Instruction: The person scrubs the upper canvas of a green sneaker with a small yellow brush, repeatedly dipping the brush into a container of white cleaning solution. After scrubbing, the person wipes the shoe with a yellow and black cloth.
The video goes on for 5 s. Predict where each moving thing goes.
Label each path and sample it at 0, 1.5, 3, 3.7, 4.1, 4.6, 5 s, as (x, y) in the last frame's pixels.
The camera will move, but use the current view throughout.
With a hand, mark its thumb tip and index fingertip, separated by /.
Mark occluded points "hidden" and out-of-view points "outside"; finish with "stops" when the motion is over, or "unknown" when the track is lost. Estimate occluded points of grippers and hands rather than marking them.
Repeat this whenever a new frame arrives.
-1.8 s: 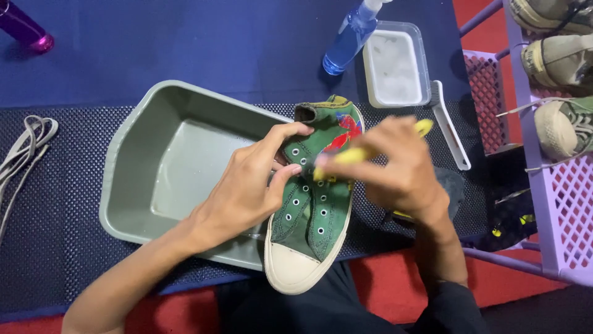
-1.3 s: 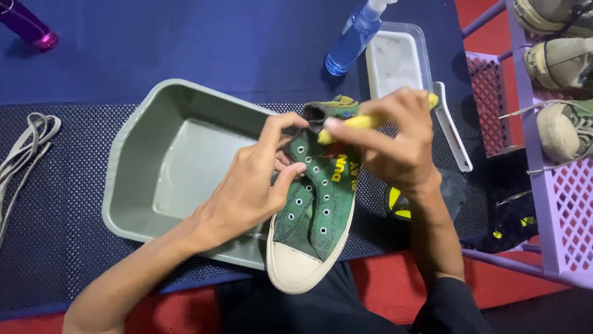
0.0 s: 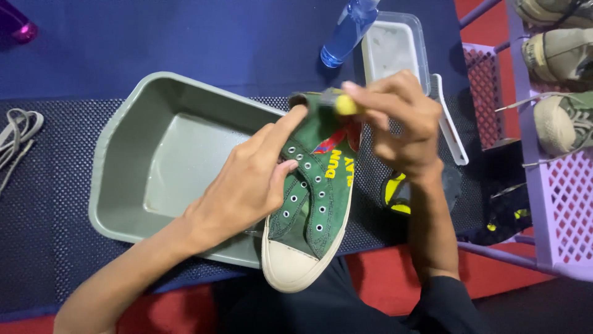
small yellow brush: (372, 104) (380, 98) (364, 105) (399, 98) (393, 103) (382, 116) (380, 125)
right hand: (376, 100)/(350, 89) (368, 94)/(362, 84) (350, 97)/(329, 97) (388, 96)/(378, 86) (388, 94)/(355, 101) (372, 116)/(339, 122) (359, 124)/(334, 130)

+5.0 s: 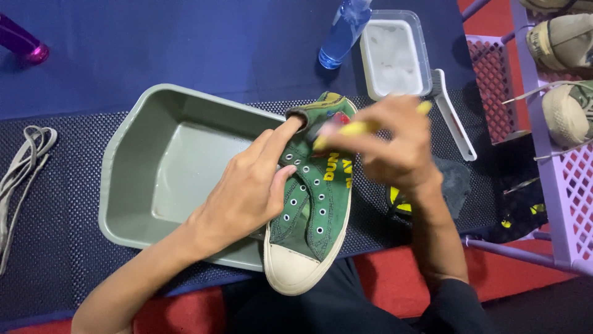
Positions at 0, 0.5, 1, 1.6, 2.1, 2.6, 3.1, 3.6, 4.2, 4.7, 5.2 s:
small yellow brush: (369, 126) (374, 122) (351, 142) (366, 128) (355, 140) (348, 155) (352, 158) (369, 155) (362, 168) stops
left hand: (287, 167)/(299, 119) (285, 169)/(297, 119) (282, 170)/(296, 122) (292, 169)/(296, 119) (286, 174)/(295, 119) (264, 177)/(296, 121) (266, 183)/(300, 123) (288, 159)/(297, 122) stops
right hand: (348, 126)/(323, 134) (366, 116)/(332, 123) (330, 146)/(301, 154) (342, 135)/(313, 133) (316, 149)/(302, 149) (315, 159)/(290, 171) (318, 162)/(292, 175) (330, 163)/(310, 168) (325, 169)/(302, 183) (341, 174)/(305, 188) (330, 182)/(307, 181)

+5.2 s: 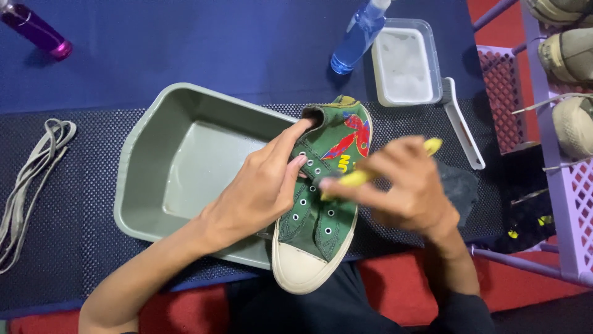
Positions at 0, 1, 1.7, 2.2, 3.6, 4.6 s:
small yellow brush: (378, 171) (391, 122) (376, 117) (369, 110) (374, 114) (362, 147)
right hand: (341, 183)/(320, 180) (392, 115)/(347, 118) (369, 116)/(346, 111) (362, 108)/(333, 102) (365, 110)/(353, 103) (342, 147)/(321, 148)

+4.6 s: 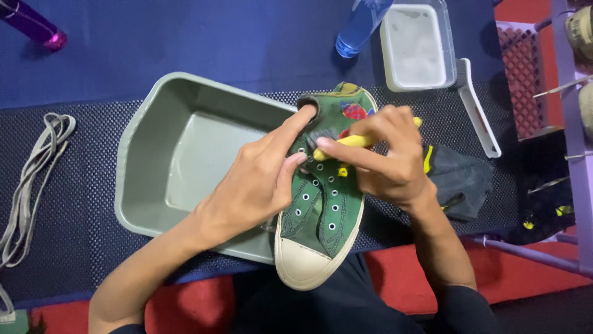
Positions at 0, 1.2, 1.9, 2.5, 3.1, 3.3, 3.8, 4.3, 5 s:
green canvas sneaker: (324, 189) (328, 159) (324, 168) (330, 175) (329, 176) (329, 175) (328, 178) stops
small yellow brush: (365, 139) (378, 119) (379, 127) (375, 156) (392, 158) (382, 165) (400, 146) (386, 146) (371, 147)
left hand: (297, 155)/(309, 110) (296, 153)/(318, 102) (277, 162)/(315, 102) (303, 155)/(317, 109) (312, 146)/(320, 110) (309, 143)/(320, 109) (299, 142)/(314, 108) (284, 160)/(311, 111) (279, 166)/(309, 108)
right hand: (344, 139)/(321, 141) (366, 144)/(339, 132) (370, 175)/(342, 134) (354, 171)/(323, 165) (372, 178)/(340, 163) (362, 180)/(326, 172) (380, 146)/(346, 145) (367, 152)/(330, 148) (352, 153)/(314, 152)

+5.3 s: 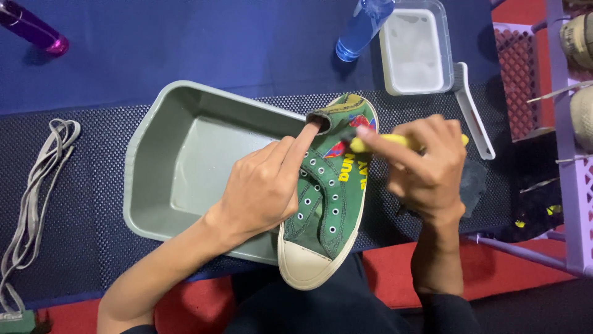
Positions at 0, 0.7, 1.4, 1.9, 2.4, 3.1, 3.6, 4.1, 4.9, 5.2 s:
small yellow brush: (404, 142) (425, 139) (405, 121) (375, 126) (394, 111) (384, 122) (358, 125) (379, 116) (407, 112) (402, 115)
left hand: (284, 171)/(314, 124) (295, 161)/(315, 130) (301, 160)/(311, 146) (295, 164)/(306, 150) (298, 162)/(307, 147) (297, 162)/(301, 155) (294, 164)/(300, 157) (301, 158)/(304, 149) (304, 159)/(305, 152) (299, 161)/(304, 152)
right hand: (394, 139)/(360, 134) (428, 142)/(375, 120) (397, 117)/(383, 107) (375, 133)/(349, 118) (394, 125)/(375, 96) (369, 125)/(356, 112) (347, 131)/(324, 118) (379, 127)/(356, 104) (392, 113)/(383, 99) (387, 119)/(377, 103)

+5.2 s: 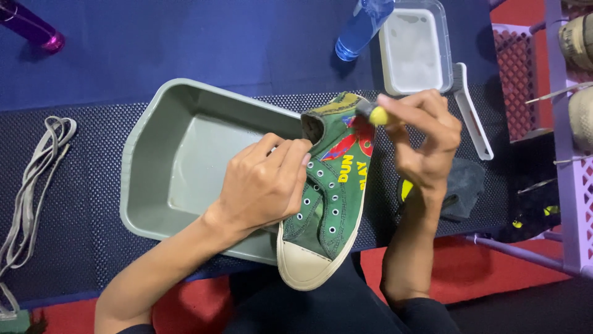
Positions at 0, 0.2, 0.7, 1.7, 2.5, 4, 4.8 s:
small yellow brush: (404, 114) (381, 122) (400, 118) (364, 142) (363, 168) (449, 62) (458, 99)
right hand: (389, 117)/(379, 101) (365, 126)/(354, 113) (380, 120)/(375, 106) (349, 148)/(324, 152) (352, 171)/(311, 178) (444, 67)/(444, 54) (449, 100)/(457, 86)

